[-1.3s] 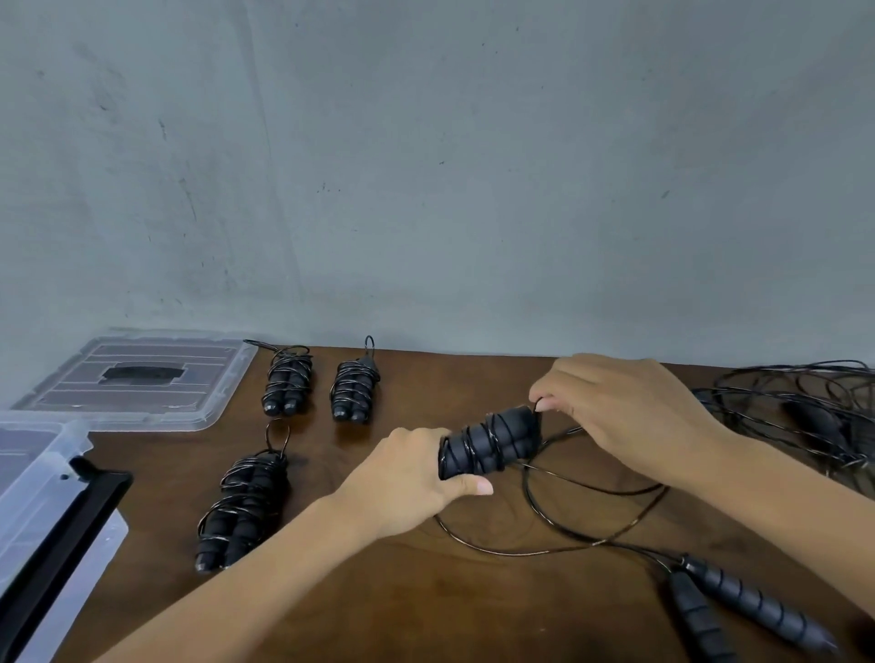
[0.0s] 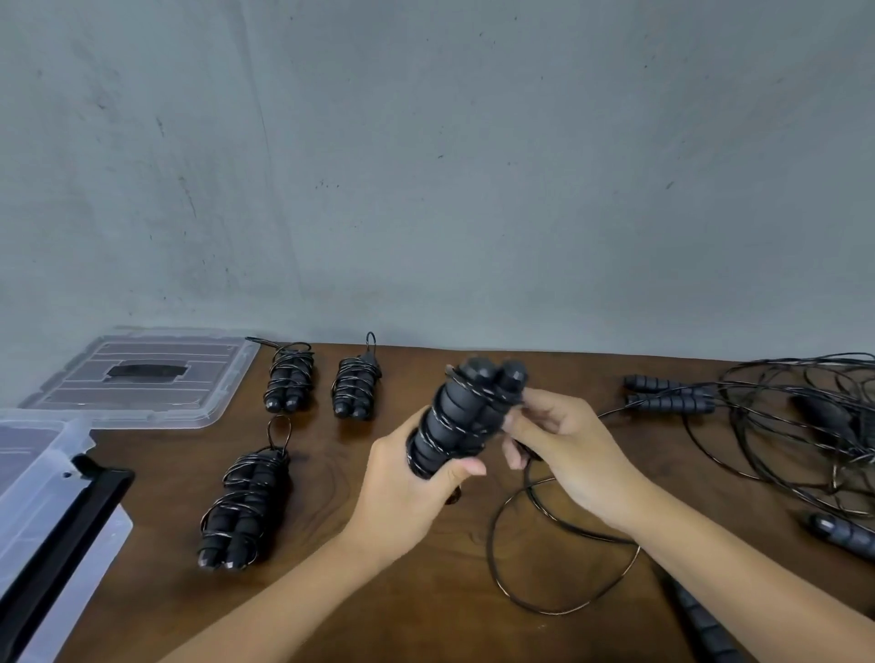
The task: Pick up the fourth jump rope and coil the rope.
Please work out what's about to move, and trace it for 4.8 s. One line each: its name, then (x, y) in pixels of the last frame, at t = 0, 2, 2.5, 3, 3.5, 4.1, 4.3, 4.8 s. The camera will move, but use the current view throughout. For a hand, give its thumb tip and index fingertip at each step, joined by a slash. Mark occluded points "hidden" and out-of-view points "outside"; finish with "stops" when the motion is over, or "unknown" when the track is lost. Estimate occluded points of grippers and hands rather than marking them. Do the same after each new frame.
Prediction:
black jump rope with foam handles: (458, 421) (503, 459) (490, 409) (437, 395) (462, 431) (473, 492) (485, 498) (493, 457)
left hand: (493, 460)/(468, 445) (504, 535)/(496, 417) (504, 490)/(491, 386) (456, 418)/(460, 420) (462, 446)/(493, 454) (462, 525)/(488, 439) (464, 543)/(457, 461) (505, 499)/(472, 473)
right hand: (498, 417)/(482, 424) (448, 408)/(449, 386) (472, 420)/(473, 434) (445, 456)/(439, 474) (464, 489)/(467, 493) (475, 514)/(512, 509) (476, 514)/(514, 501) (491, 468)/(499, 447)

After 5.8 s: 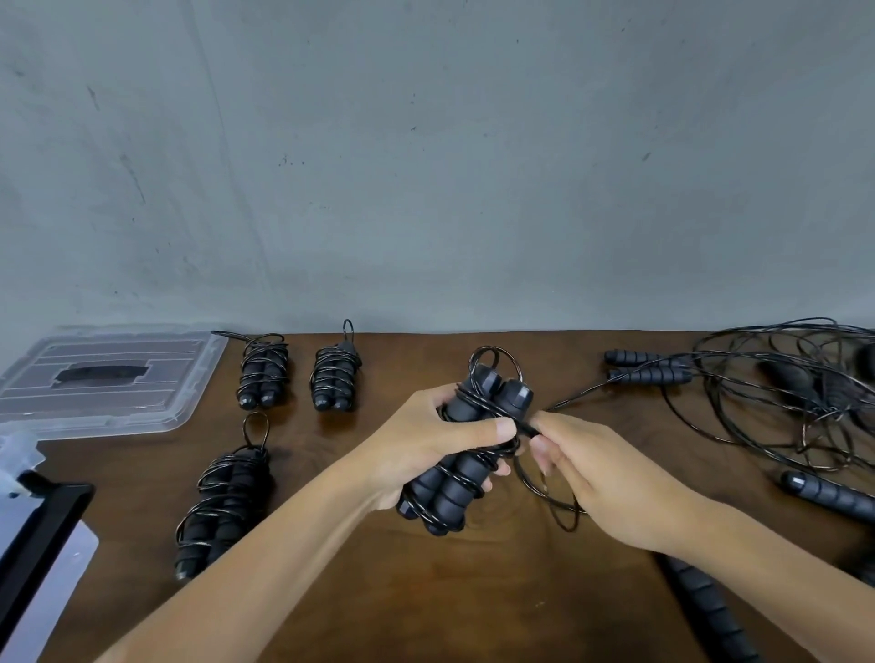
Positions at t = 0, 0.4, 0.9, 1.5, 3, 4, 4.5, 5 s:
black jump rope with foam handles: (462, 458) (462, 497) (444, 498) (446, 460) (659, 494) (705, 458) (721, 453) (726, 498)
left hand: (511, 427)/(504, 417) (522, 480)/(521, 466) (511, 508)/(486, 490) (501, 420)/(483, 413) (679, 428)/(701, 439) (753, 439)/(726, 423) (766, 453)/(730, 435) (758, 437)/(740, 446)
right hand: (539, 439)/(551, 471) (526, 484)/(537, 500) (489, 409)/(521, 385) (542, 412)/(492, 389) (761, 434)/(736, 409) (752, 446)/(748, 410) (754, 436)/(752, 358) (802, 439)/(768, 397)

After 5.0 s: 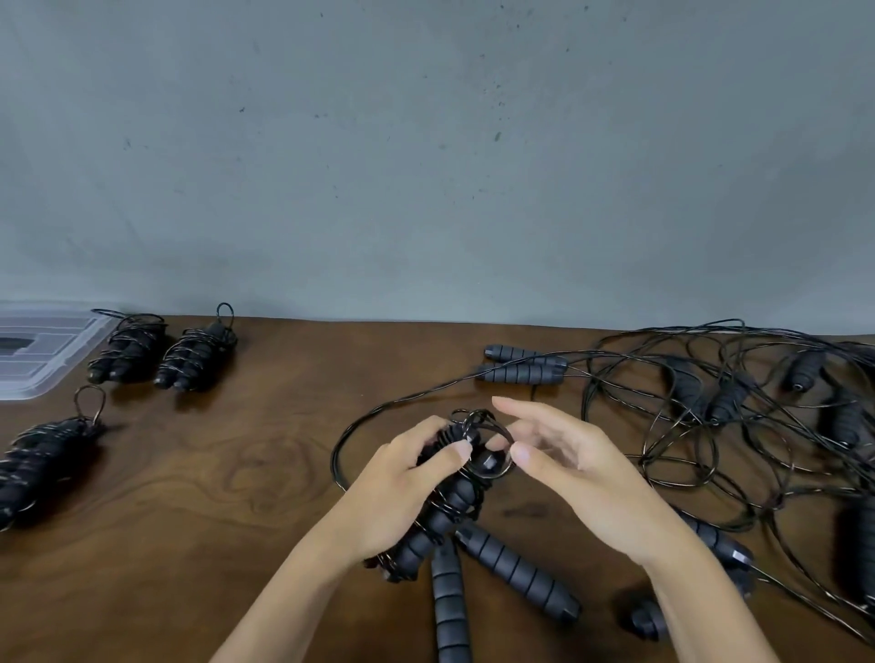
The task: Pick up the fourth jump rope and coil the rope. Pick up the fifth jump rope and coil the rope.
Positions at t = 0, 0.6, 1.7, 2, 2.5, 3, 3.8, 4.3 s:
black jump rope with foam handles: (442, 503) (451, 487) (231, 494) (172, 513) (121, 469) (103, 506) stops
black jump rope with foam handles: (481, 581) (481, 581) (481, 581) (481, 581) (481, 581) (481, 581) (488, 594) (530, 522)
left hand: (469, 439)/(472, 448) (468, 466)/(458, 462) (238, 419)/(268, 447) (161, 465)/(220, 454) (139, 477)/(107, 449) (200, 475)/(182, 432) (435, 617)/(465, 576) (501, 527)/(496, 541)
right hand: (510, 445)/(494, 397) (494, 453)/(493, 432) (302, 409)/(306, 403) (244, 419)/(242, 412) (210, 486)/(200, 474) (273, 494)/(271, 484) (523, 610)/(534, 559) (560, 519)/(564, 523)

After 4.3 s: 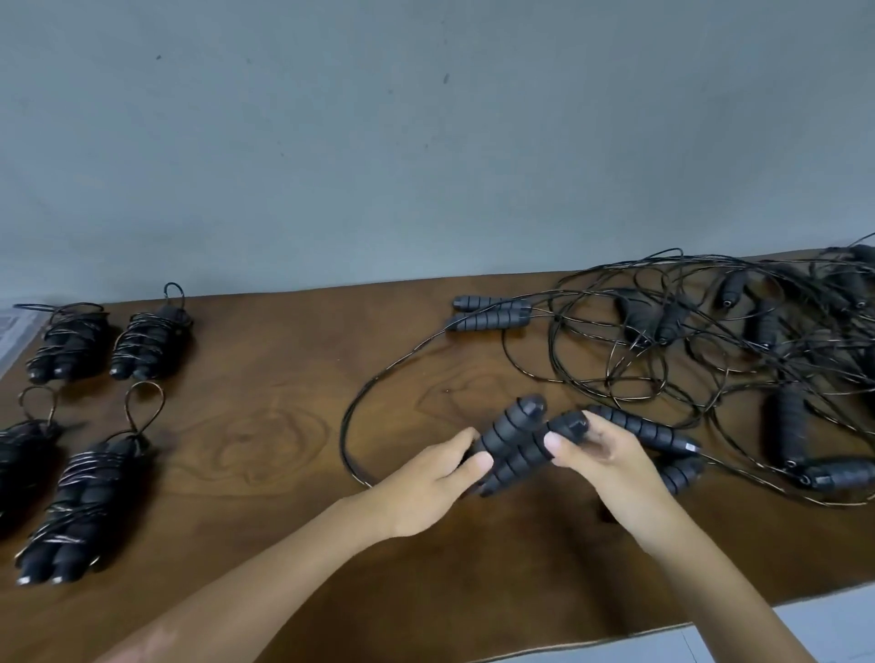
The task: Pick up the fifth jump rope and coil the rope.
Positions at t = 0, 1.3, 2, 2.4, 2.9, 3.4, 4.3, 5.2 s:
black jump rope with foam handles: (520, 444) (561, 374) (477, 328) (370, 314) (247, 285) (248, 298) (240, 318) (320, 359)
left hand: (495, 452)/(491, 467) (580, 386)/(586, 412) (522, 347)/(524, 363) (421, 339)/(420, 351) (306, 289)/(316, 303) (293, 331)/(295, 344) (273, 403)/(265, 376) (295, 452)/(313, 441)
right hand: (546, 437)/(548, 441) (545, 339)/(531, 339) (495, 447)/(468, 426) (465, 425)/(446, 453) (373, 438)/(413, 479) (382, 359)/(392, 385) (303, 297)/(308, 315) (265, 432)/(233, 449)

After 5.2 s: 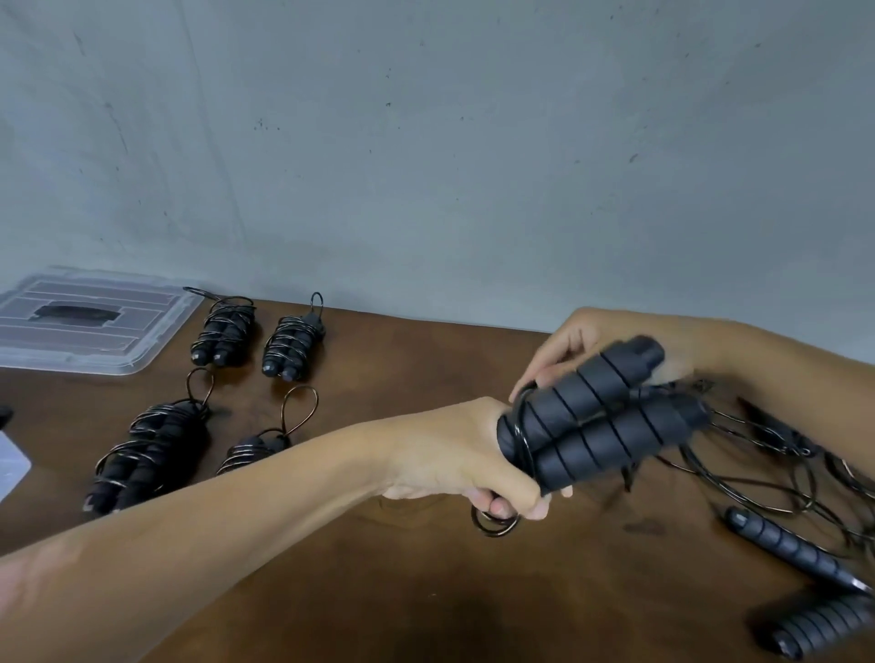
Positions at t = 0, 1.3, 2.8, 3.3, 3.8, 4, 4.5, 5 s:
black jump rope with foam handles: (591, 424) (474, 408) (456, 375) (508, 398) (518, 393) (492, 372) (438, 362) (475, 382)
left hand: (529, 508)/(539, 499) (484, 455)/(467, 447) (468, 397)/(454, 405) (508, 432)/(472, 414) (516, 434)/(480, 410) (495, 411)/(486, 394) (447, 385)/(432, 391) (483, 415)/(458, 415)
right hand: (546, 491)/(521, 502) (570, 378)/(567, 398) (546, 438)/(565, 473) (555, 341)/(561, 360) (538, 361)/(523, 368) (522, 367)/(538, 399) (547, 382)/(547, 411) (555, 356)/(541, 360)

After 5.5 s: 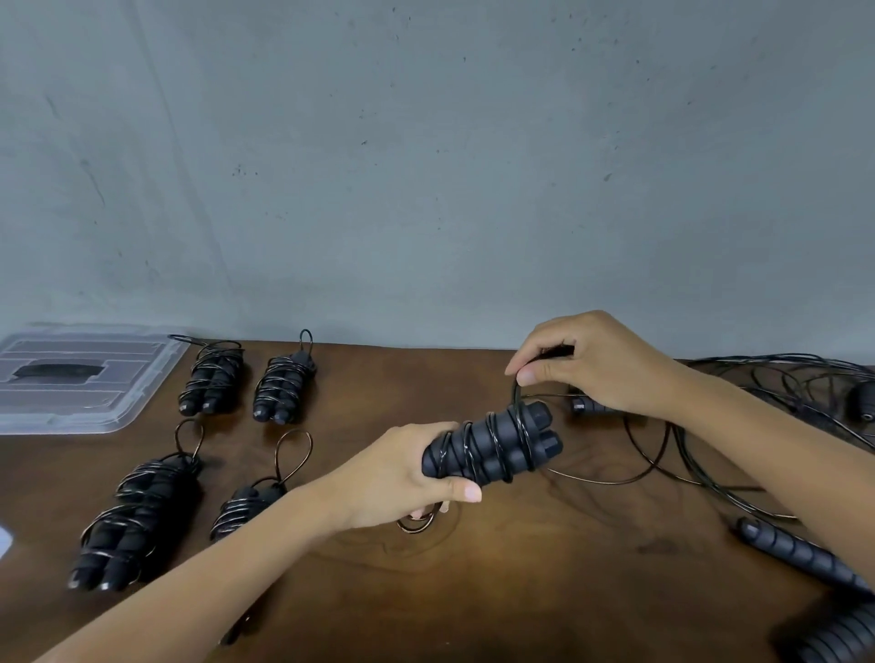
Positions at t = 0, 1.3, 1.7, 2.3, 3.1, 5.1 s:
black jump rope with foam handles: (483, 448) (424, 420) (454, 450) (486, 483) (425, 373) (455, 495)
left hand: (481, 487)/(480, 461) (439, 437)/(427, 452) (455, 489)/(433, 474) (463, 513)/(463, 466) (439, 426)/(425, 386) (425, 359)/(505, 441)
right hand: (518, 373)/(511, 373) (553, 393)/(496, 383) unknown

